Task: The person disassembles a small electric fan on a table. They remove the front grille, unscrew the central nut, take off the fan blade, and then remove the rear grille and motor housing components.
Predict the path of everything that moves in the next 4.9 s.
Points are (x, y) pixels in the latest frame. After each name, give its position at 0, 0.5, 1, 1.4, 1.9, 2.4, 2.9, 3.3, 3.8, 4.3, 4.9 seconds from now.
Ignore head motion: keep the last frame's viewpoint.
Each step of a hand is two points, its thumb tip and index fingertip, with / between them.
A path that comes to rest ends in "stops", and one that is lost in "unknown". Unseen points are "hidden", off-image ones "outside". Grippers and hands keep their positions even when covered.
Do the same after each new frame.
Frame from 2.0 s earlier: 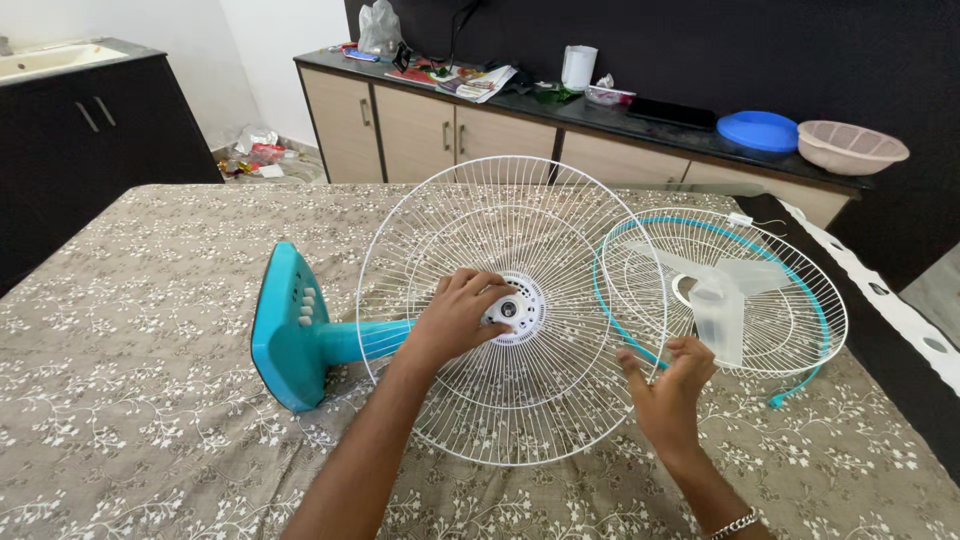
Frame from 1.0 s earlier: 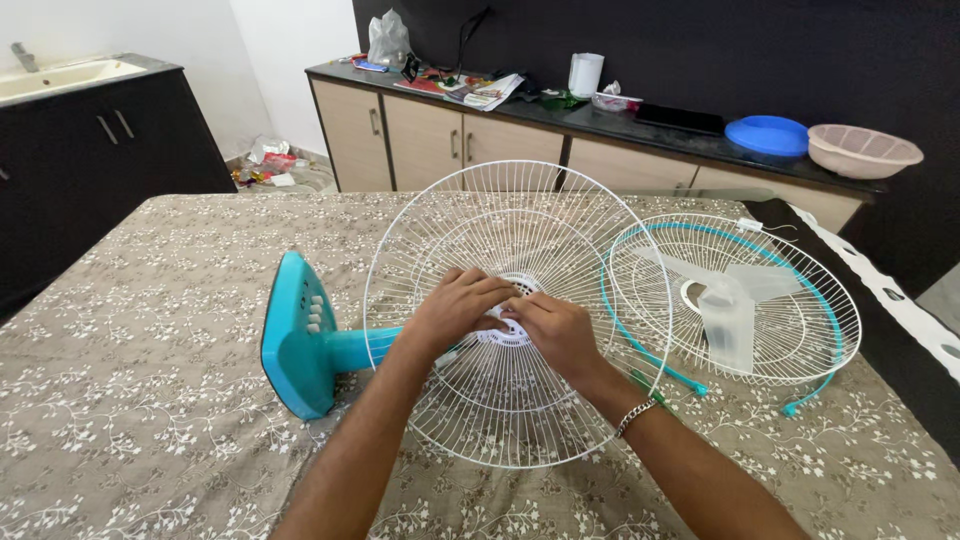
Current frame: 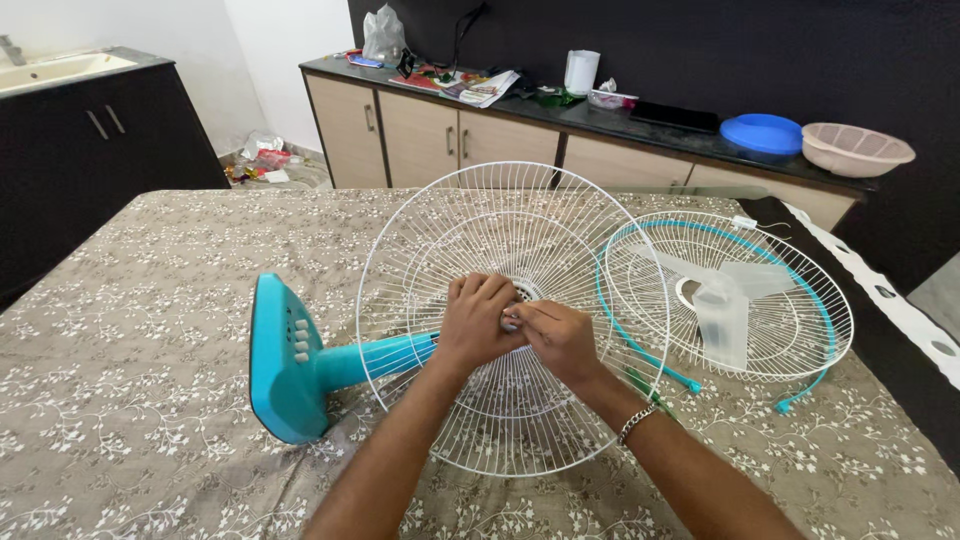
left hand: (527, 327)/(513, 303) (537, 323)/(511, 300) (518, 327)/(509, 294) (514, 339)/(511, 296) (515, 332)/(504, 292) (518, 328)/(506, 287) (516, 331)/(516, 277) (513, 316)/(500, 280) (511, 337)/(512, 287) (517, 333)/(514, 284) (511, 312)/(503, 290)

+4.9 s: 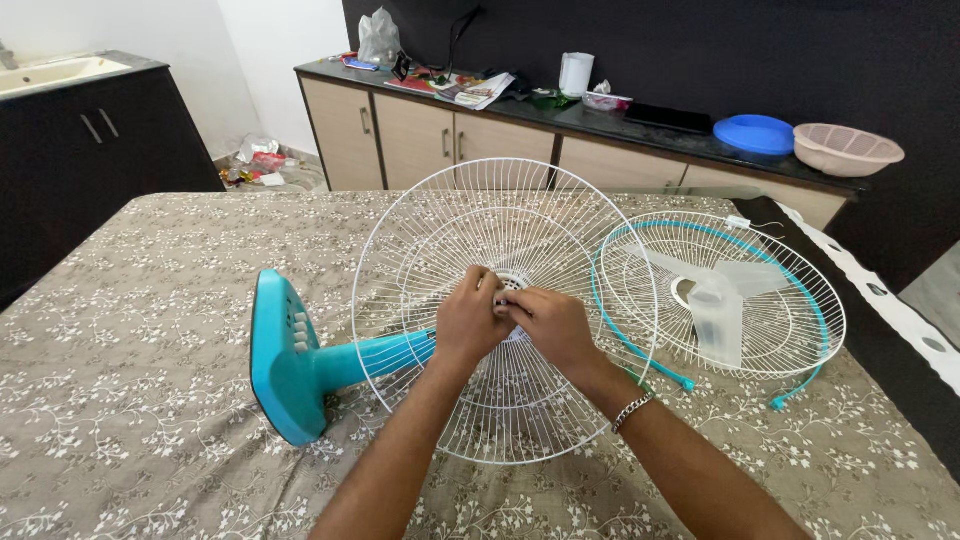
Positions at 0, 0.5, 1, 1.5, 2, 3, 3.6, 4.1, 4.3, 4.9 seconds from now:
left hand: (505, 310)/(497, 287) (511, 324)/(508, 288) (507, 328)/(508, 283) (504, 310)/(509, 288) (509, 325)/(494, 290) (513, 330)/(504, 284) (508, 316)/(491, 285) (505, 333)/(513, 295) stops

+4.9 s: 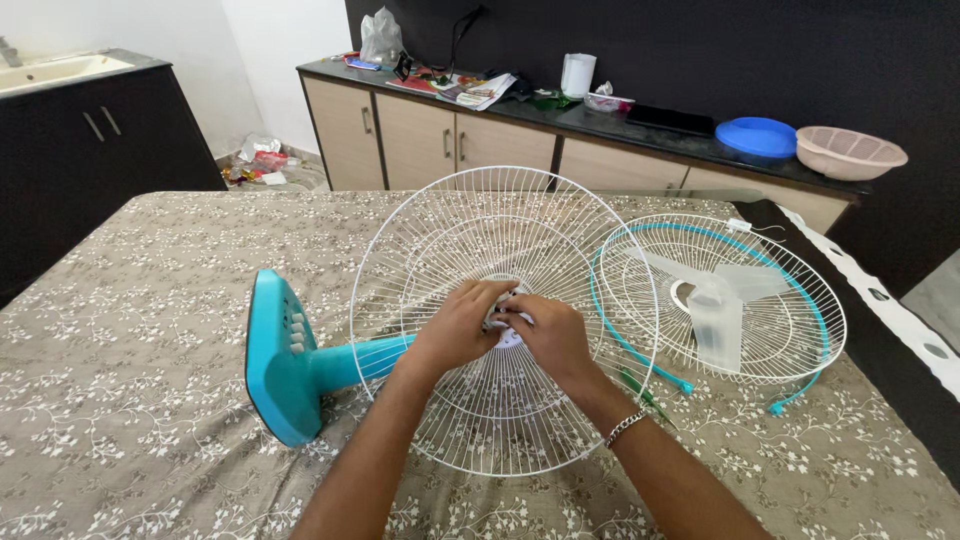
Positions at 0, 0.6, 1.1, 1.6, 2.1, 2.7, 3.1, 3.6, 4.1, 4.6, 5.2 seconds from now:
left hand: (504, 334)/(514, 286) (508, 338)/(515, 286) (509, 325)/(489, 292) (510, 327)/(510, 292) (501, 334)/(521, 277) (494, 337)/(519, 292) (509, 324)/(489, 285) (501, 340)/(517, 295) (517, 338)/(483, 304) (504, 366)/(475, 340) (509, 361)/(485, 297)

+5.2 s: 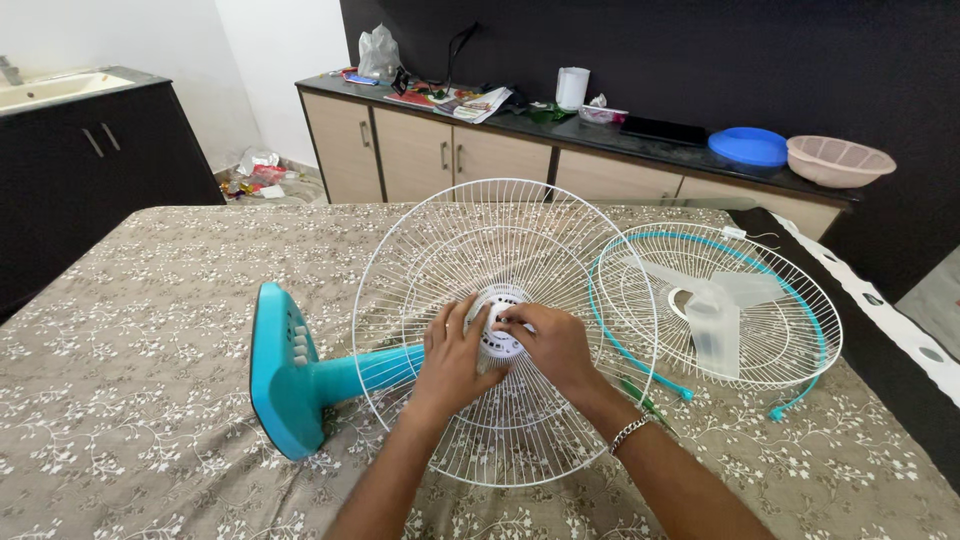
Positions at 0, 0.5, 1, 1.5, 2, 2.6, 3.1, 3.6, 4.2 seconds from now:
left hand: (509, 370)/(484, 307) (504, 378)/(482, 333) (513, 358)/(477, 312) (515, 358)/(472, 317) (512, 358)/(474, 319) (515, 352)/(481, 300) (510, 350)/(489, 295) (508, 347)/(493, 290) (515, 339)/(490, 306)

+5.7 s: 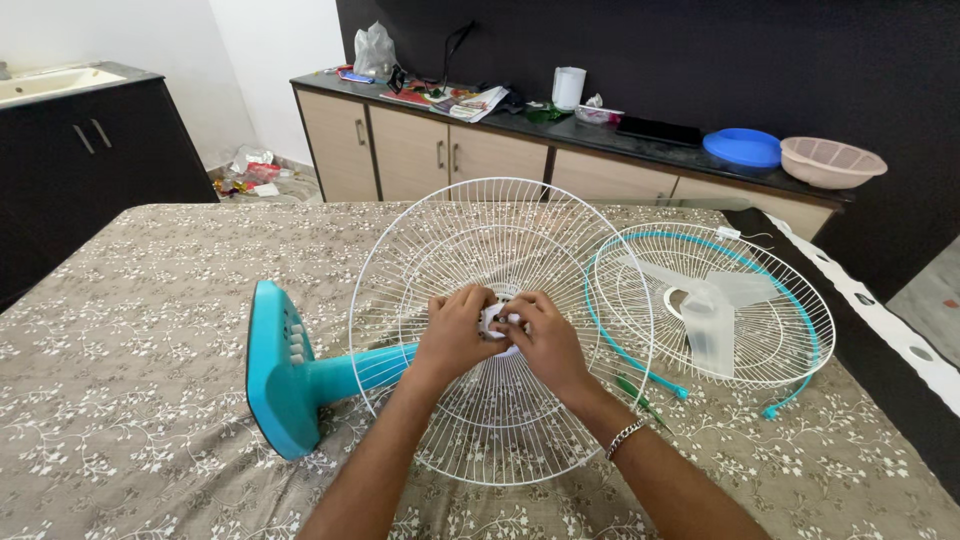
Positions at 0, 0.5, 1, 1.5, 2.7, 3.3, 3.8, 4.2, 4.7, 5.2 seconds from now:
white wire rear fan grille: (501, 326) (504, 325) (502, 328) (502, 328) (501, 326) (502, 329) (504, 338) (506, 342) (508, 350) (509, 357)
white plastic ring nut: (498, 320) (498, 317) (509, 321) (524, 320) (678, 349) stops
left hand: (510, 347)/(494, 306) (497, 342)/(495, 304) (501, 335)/(503, 311) (503, 336)/(501, 319) (509, 335)/(501, 320) (513, 342)/(504, 327) (509, 350)/(506, 338) (504, 350)/(510, 341) (512, 356)/(513, 347) (514, 362)/(519, 324)
right hand: (498, 326)/(504, 314) (500, 325)/(505, 311) (526, 320)/(530, 317) (549, 314)/(555, 309) (672, 337)/(683, 336) (648, 343)/(617, 341) (659, 359)/(626, 357) (664, 371)/(631, 367) (674, 377)/(637, 370) (690, 383)/(651, 375)

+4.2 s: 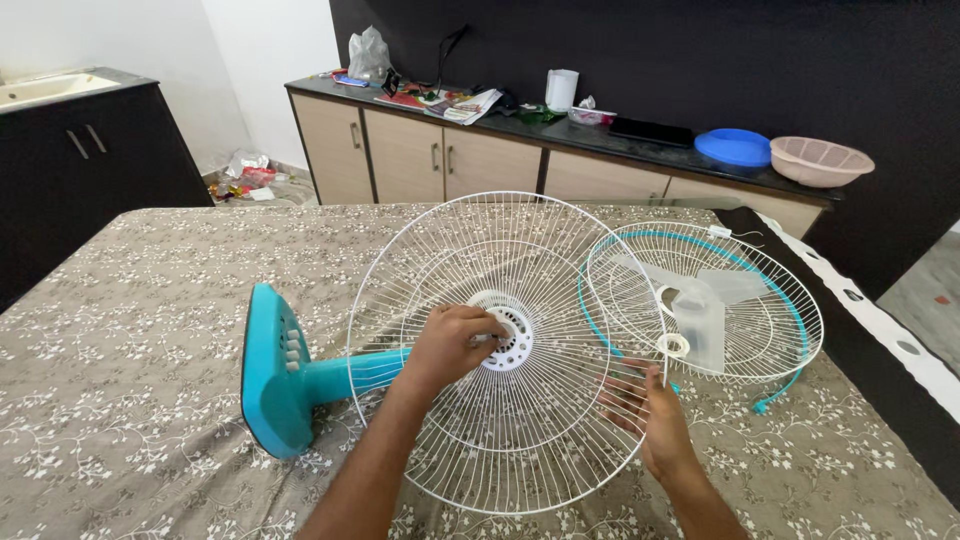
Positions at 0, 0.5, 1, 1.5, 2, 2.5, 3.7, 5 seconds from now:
white wire rear fan grille: (501, 341) (503, 348) (505, 355) (495, 375) (509, 360) (647, 233) (722, 290) (712, 292)
teal fan stand with white motor: (350, 374) (351, 374) (349, 378) (361, 381) (374, 386) (370, 384) (368, 375) (355, 367)
left hand: (499, 348)/(505, 338) (507, 354)/(508, 345) (509, 360)/(513, 321) (489, 378)/(500, 280) (510, 352)/(498, 284) (492, 310)/(470, 281) (475, 392)/(502, 338) (481, 365)/(473, 298)
right hand: (657, 367)/(625, 363) (667, 372)/(631, 366) (682, 377)/(645, 370) (675, 383)/(638, 377) (684, 368)/(643, 366) (804, 320)/(761, 304) (785, 338)/(788, 346) (618, 402)/(628, 390)

